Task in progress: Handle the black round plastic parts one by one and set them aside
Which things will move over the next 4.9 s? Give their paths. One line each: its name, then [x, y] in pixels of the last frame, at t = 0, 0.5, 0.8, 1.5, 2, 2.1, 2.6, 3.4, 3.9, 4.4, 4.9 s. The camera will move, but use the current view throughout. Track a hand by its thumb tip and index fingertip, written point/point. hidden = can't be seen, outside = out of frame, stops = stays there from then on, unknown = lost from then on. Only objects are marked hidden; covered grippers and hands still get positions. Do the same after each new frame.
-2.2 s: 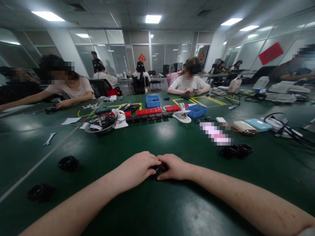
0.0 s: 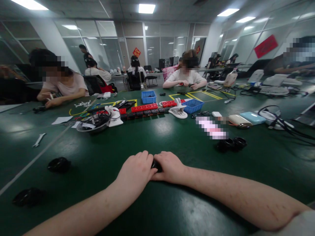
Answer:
black round plastic fitting with neck: [156, 166] [150, 166] [153, 168] [153, 166] [154, 168] [154, 166] [154, 168] [154, 166] [156, 173] [156, 170] [152, 167]
left hand: [154, 167]/[150, 163] [145, 169]/[158, 158] [148, 172]/[161, 162] [156, 169]/[158, 159] [155, 171]/[156, 165] [157, 170]/[151, 165] [150, 169]/[159, 162] [156, 170]/[155, 164] [152, 177]/[167, 169] [157, 176]/[155, 166] [153, 174]/[160, 162]
right hand: [149, 178]/[156, 166] [155, 175]/[153, 163] [158, 177]/[154, 167] [156, 186]/[151, 163] [156, 182]/[158, 168] [155, 181]/[158, 168] [154, 185]/[150, 161] [150, 181]/[153, 164] [161, 186]/[152, 169] [154, 183]/[154, 168] [158, 185]/[150, 166]

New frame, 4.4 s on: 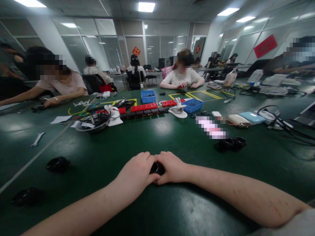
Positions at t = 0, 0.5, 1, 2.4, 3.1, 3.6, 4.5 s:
black round plastic fitting with neck: [156, 169] [152, 167] [153, 168] [153, 167] [155, 165] [152, 165] [150, 165]
left hand: [157, 175]/[155, 166] [153, 173]/[160, 161] [151, 174]/[154, 165] [158, 174]/[155, 161] [157, 168]/[154, 162] [152, 171]/[161, 158] [158, 168]/[148, 161]
right hand: [154, 182]/[154, 167] [159, 185]/[150, 165] [152, 184]/[152, 165] [153, 183]/[151, 164] [153, 178]/[155, 164] [153, 183]/[149, 160] [148, 184]/[156, 166]

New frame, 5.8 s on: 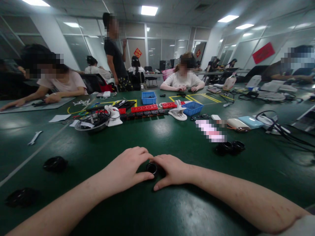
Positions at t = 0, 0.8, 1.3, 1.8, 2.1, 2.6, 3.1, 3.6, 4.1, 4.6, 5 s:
black plastic ring nut: [157, 171] [158, 170] [160, 171] [158, 170] [156, 172] [154, 171] [156, 160] [163, 155] [163, 155] [162, 159] [162, 159]
left hand: [153, 175]/[156, 162] [159, 177]/[151, 167] [149, 174]/[163, 169] [161, 171]/[150, 167] [150, 178]/[148, 155] [157, 185]/[154, 166] [153, 179]/[155, 166] [154, 173]/[151, 162] [154, 172]/[152, 162] [153, 177]/[152, 151] [150, 182]/[150, 150]
right hand: [155, 193]/[151, 166] [150, 189]/[151, 166] [157, 184]/[153, 171] [153, 183]/[157, 171] [152, 191]/[156, 169] [148, 184]/[149, 165] [155, 167]/[152, 148] [160, 159]/[158, 148] [162, 160]/[166, 156] [160, 167]/[158, 152] [151, 172]/[148, 152]

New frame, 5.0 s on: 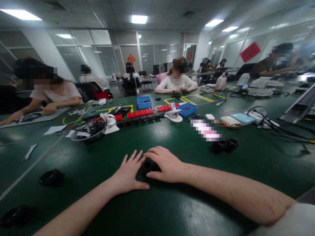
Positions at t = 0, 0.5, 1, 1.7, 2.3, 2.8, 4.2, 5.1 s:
black round plastic fitting with neck: [148, 168] [146, 168] [148, 140] [183, 156] [230, 164] [227, 161] stops
black plastic ring nut: [159, 163] [159, 163] [159, 163] [159, 163] [159, 163] [159, 163] [232, 165] [232, 160]
right hand: [148, 177]/[144, 157] [143, 179]/[141, 171] [145, 147]/[146, 141] [177, 158]/[182, 155] [227, 167]/[221, 159] [220, 157]/[223, 148] [227, 175]/[219, 156] [222, 160]/[227, 150]

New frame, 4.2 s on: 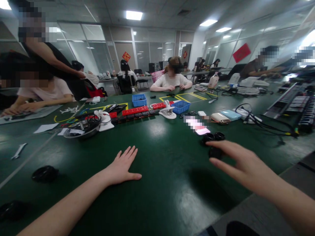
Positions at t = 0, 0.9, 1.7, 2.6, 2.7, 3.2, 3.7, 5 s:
black round plastic fitting with ring nut: [45, 174] [45, 174] [45, 174] [45, 174] [45, 174] [33, 178] [100, 139] [137, 151]
left hand: [142, 176]/[137, 149] [142, 175]/[138, 149] [142, 175]/[138, 149] [137, 174]/[136, 151] [134, 168]/[136, 151] [136, 162]/[140, 152] [138, 163]/[142, 152] [137, 152]/[125, 133]
right hand: [210, 160]/[205, 146] [209, 151]/[214, 142] [213, 151]/[224, 150] [91, 172]/[94, 162] [45, 178]/[55, 163] [25, 188]/[26, 174] [94, 142]/[98, 137] [134, 155]/[136, 149]

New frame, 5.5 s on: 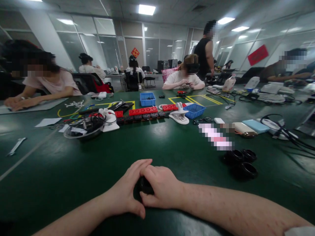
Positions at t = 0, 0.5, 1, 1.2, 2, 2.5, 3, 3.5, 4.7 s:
left hand: [143, 219]/[150, 161] [149, 190]/[150, 161] [147, 190]/[147, 155] [151, 195]/[153, 165] [149, 194]/[160, 179] [138, 194]/[157, 186] [155, 194]/[142, 186] [146, 190]/[158, 183] [142, 190]/[156, 182]
right hand: [142, 195]/[141, 179] [143, 203]/[139, 171] [153, 201]/[140, 169] [155, 201]/[143, 182] [154, 201]/[143, 183] [157, 203]/[143, 183] [148, 206]/[151, 181] [152, 208]/[142, 180] [151, 199]/[149, 183]

